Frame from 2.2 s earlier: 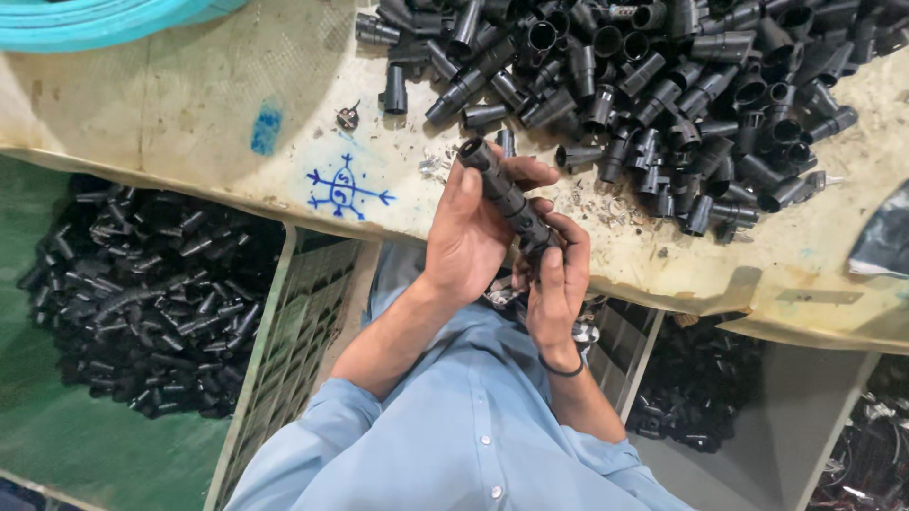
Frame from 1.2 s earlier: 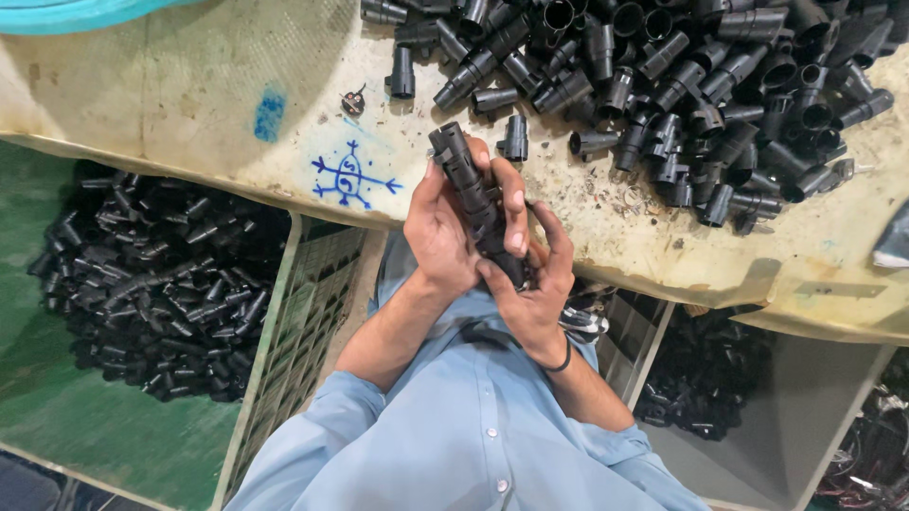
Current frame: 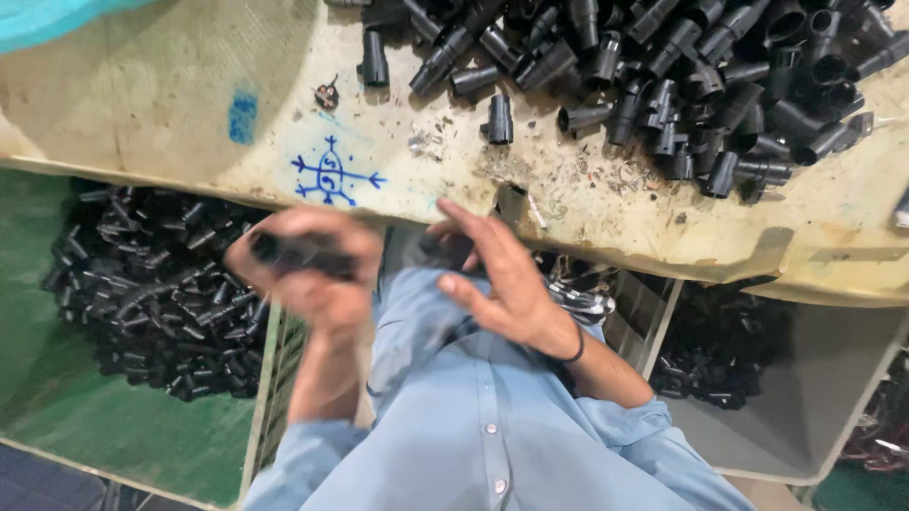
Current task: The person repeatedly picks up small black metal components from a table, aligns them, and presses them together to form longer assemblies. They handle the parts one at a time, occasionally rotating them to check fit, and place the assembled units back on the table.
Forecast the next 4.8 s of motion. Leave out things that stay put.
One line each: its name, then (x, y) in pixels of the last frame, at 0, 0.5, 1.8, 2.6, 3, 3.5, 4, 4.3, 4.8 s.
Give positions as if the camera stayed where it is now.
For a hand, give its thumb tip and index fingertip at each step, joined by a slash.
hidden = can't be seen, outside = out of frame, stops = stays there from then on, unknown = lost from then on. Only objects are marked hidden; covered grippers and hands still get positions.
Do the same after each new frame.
black tube assembly: hidden hidden (540, 155) (490, 134) (481, 133) (496, 143) (492, 169) (500, 175) (490, 196)
short black tube socket: (584, 118) (592, 112) (570, 165) hidden hidden hidden hidden hidden hidden
short black tube socket: hidden hidden hidden hidden (548, 138) (585, 153) (611, 164) (609, 158) (640, 167)
left hand: (304, 273)/(289, 231) (291, 198)/(245, 184) (532, 169)/(564, 115) (506, 143)/(500, 107) (488, 139)/(491, 111) (525, 138)/(516, 101) (525, 148)/(520, 116) (531, 155)/(529, 123) (530, 177)/(533, 140)
right hand: (445, 282)/(446, 205) (579, 149)/(576, 100) (548, 167)/(582, 113) (523, 160)/(530, 110) (522, 166)/(528, 124) (547, 155)/(580, 117) (570, 153)/(597, 111) (566, 142)/(604, 104) (624, 156)/(636, 112)

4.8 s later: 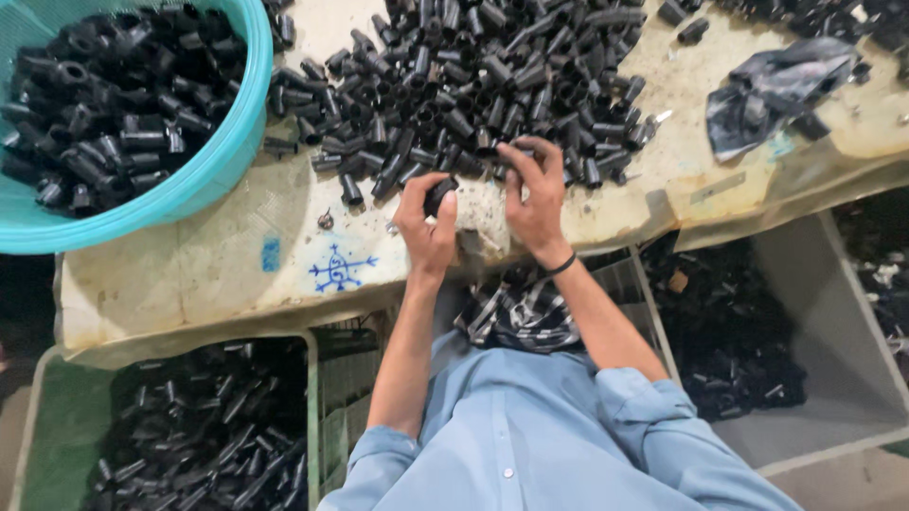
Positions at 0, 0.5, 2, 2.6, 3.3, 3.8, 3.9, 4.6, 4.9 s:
black tube assembly: (439, 196) (435, 191) (501, 211) (463, 192) (457, 192) (456, 192) (457, 191) (476, 192) (485, 195)
short black tube socket: (517, 156) (506, 159) (520, 208) hidden hidden hidden hidden hidden hidden
left hand: (455, 173)/(447, 154) (452, 180)/(444, 154) (504, 221)/(498, 176) (482, 197)/(461, 175) (474, 192)/(450, 174) (472, 194)/(448, 176) (472, 194)/(449, 175) (490, 199)/(476, 175) (498, 203)/(489, 178)
right hand: (508, 159)/(494, 126) (497, 162)/(483, 133) (507, 209)/(515, 183) (506, 152)/(481, 136) (513, 264)/(512, 234) (520, 323)/(493, 308) (522, 323)/(491, 308) (577, 111)/(591, 87) (313, 103)/(295, 108)

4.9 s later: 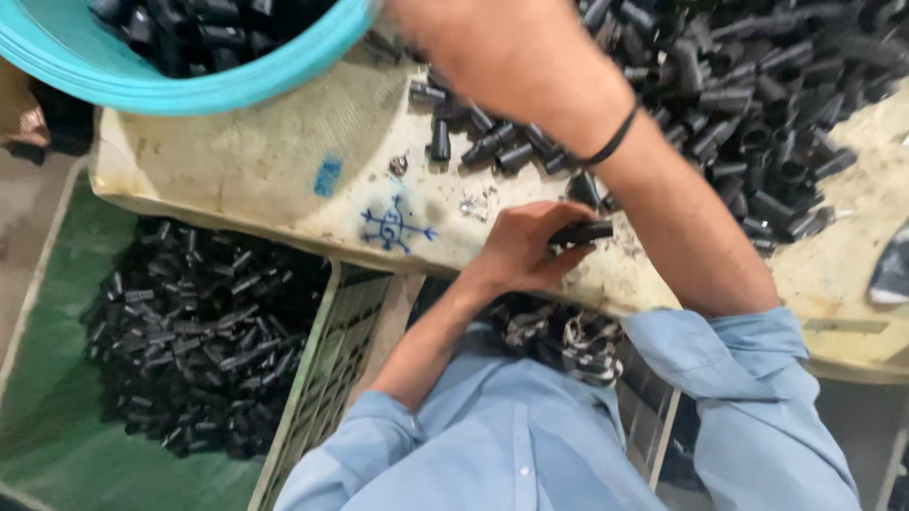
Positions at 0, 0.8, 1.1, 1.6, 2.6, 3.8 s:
black tube assembly: (579, 234) (571, 240) (567, 220) (569, 223) (574, 239) (587, 240)
short black tube socket: hidden (555, 108) (638, 208) (619, 224) (607, 238) (609, 239)
left hand: (588, 250)/(594, 218) (588, 249)/(592, 216) (577, 232)/(577, 200) (571, 235)/(571, 205) (579, 264)/(594, 202) (580, 255)/(586, 219)
right hand: (433, 43)/(408, 41) (535, 124)/(535, 97) (630, 210)/(654, 184) (619, 237)/(642, 200) (603, 246)/(604, 219) (632, 238)/(628, 221)

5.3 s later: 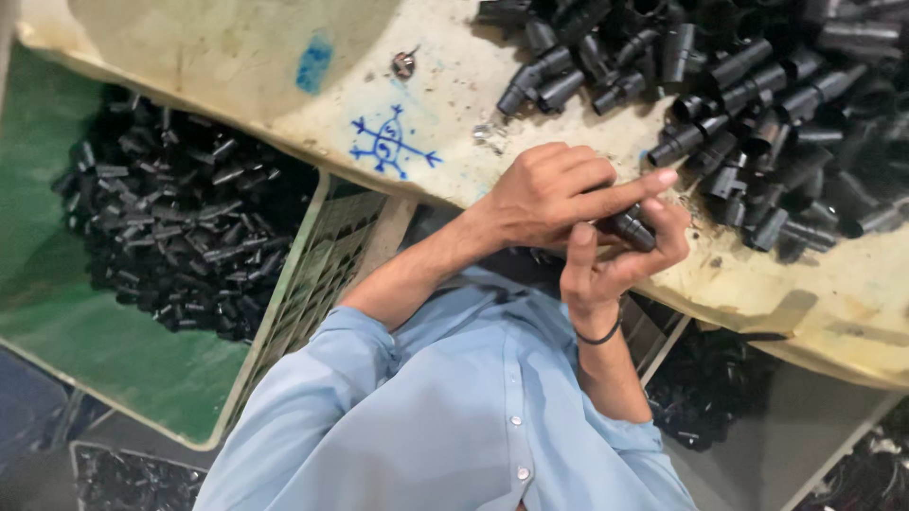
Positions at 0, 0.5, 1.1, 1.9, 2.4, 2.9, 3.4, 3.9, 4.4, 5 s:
black tube assembly: (622, 224) (453, 232) hidden hidden hidden hidden hidden hidden hidden hidden
black stacked tube assembly: hidden hidden hidden (522, 96) (519, 166) (572, 194) (598, 193) (596, 189) (594, 198) (568, 176)
short black tube socket: hidden hidden (572, 90) (712, 299) (748, 284) (789, 267) (648, 214) (626, 215) (626, 217) (596, 196)
left hand: (618, 222)/(667, 176) (445, 232)/(435, 186) (508, 115)/(486, 54) (530, 105)/(527, 79) (517, 154)/(535, 157) (550, 179)/(589, 171) (587, 214)/(592, 177) (586, 200)/(596, 167) (600, 221)/(605, 180) (553, 186)/(597, 159)
right hand: (587, 232)/(663, 207) (452, 260)/(478, 198) (561, 119)/(558, 65) (722, 305)/(740, 282) (748, 348)/(772, 336) (762, 268)/(799, 254) (630, 226)/(669, 209) (619, 232)/(648, 211) (623, 228)/(638, 202) (587, 199)/(616, 178)

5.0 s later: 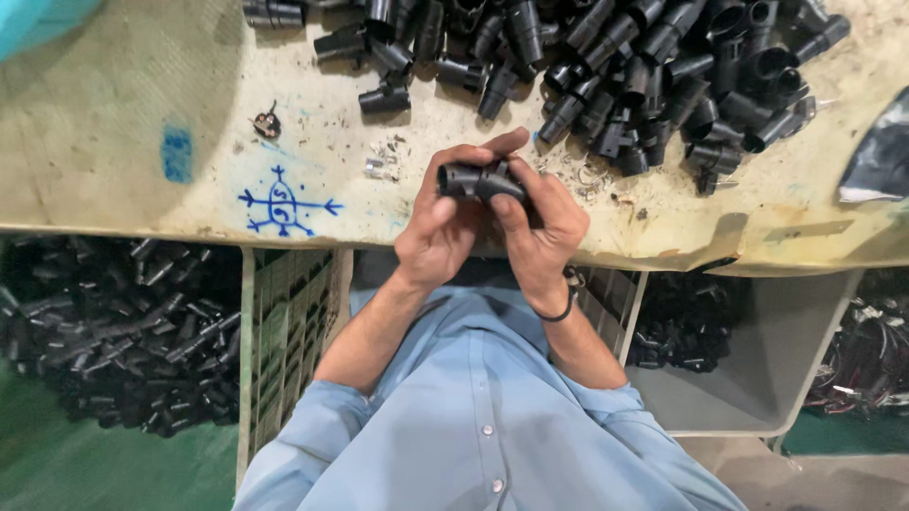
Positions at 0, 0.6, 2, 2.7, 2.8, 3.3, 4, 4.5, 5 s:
black stacked tube assembly: (463, 180) (444, 170) (444, 169) (452, 157) (460, 159) (499, 185) (496, 191) (493, 197) (438, 152)
short black tube socket: (501, 187) (474, 181) hidden hidden hidden hidden hidden hidden hidden
short black tube socket: hidden hidden (544, 140) (540, 143) (540, 161) (540, 187) (539, 202) (529, 198) hidden
left hand: (445, 200)/(480, 160) (399, 164)/(460, 126) (392, 186)/(428, 136) (400, 172)/(441, 137) (411, 171)/(452, 140) (455, 204)/(510, 159) (438, 203)/(525, 151) (431, 197)/(523, 179) (365, 156)/(429, 127)
right hand: (493, 194)/(515, 163) (470, 200)/(485, 142) (525, 141)/(547, 111) (546, 157)/(553, 123) (545, 170)/(555, 138) (568, 191)/(597, 129) (554, 211)/(578, 159) (556, 198)/(576, 147) (509, 129)/(513, 82)

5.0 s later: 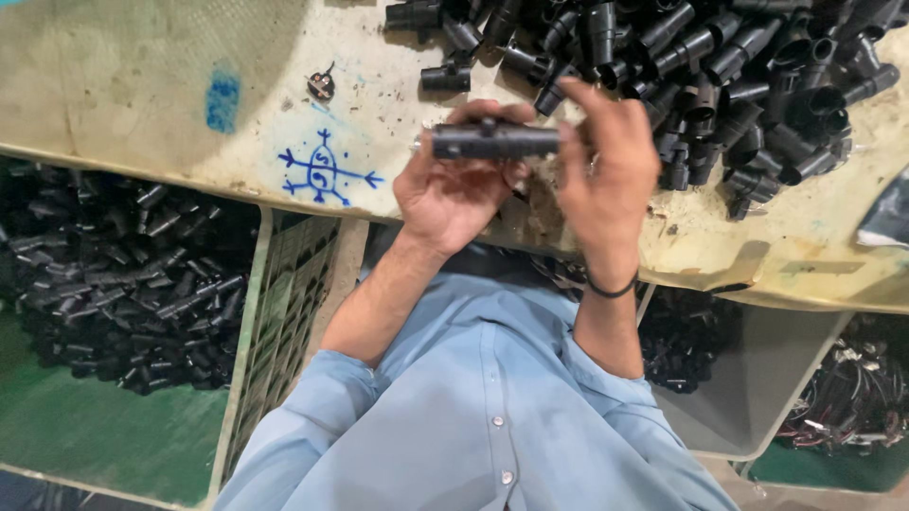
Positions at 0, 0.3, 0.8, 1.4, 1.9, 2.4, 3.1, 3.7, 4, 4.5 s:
black stacked tube assembly: (493, 141) (485, 139) (517, 157) (518, 171) (472, 142) (460, 124) (452, 127) (468, 122) (465, 121) (461, 117)
short black tube socket: (554, 92) (580, 102) (581, 174) (566, 168) hidden hidden hidden hidden hidden hidden
short black tube socket: hidden hidden hidden hidden (551, 55) (577, 43) hidden hidden hidden hidden
left hand: (421, 134)/(487, 114) (407, 134)/(475, 109) (450, 138)/(522, 131) (459, 172)/(551, 152) (388, 162)/(475, 119) (385, 146)/(468, 104) (400, 114)/(461, 89) (392, 135)/(475, 88) (389, 132)/(470, 86) (385, 130)/(464, 81)
right hand: (563, 129)/(577, 82) (556, 139)/(580, 125) (605, 186)/(607, 169) (593, 153)/(602, 150) (547, 103)/(525, 45) (603, 74)/(610, 32) outside (576, 410)/(614, 435) (595, 402)/(646, 457) (638, 418)/(672, 477)

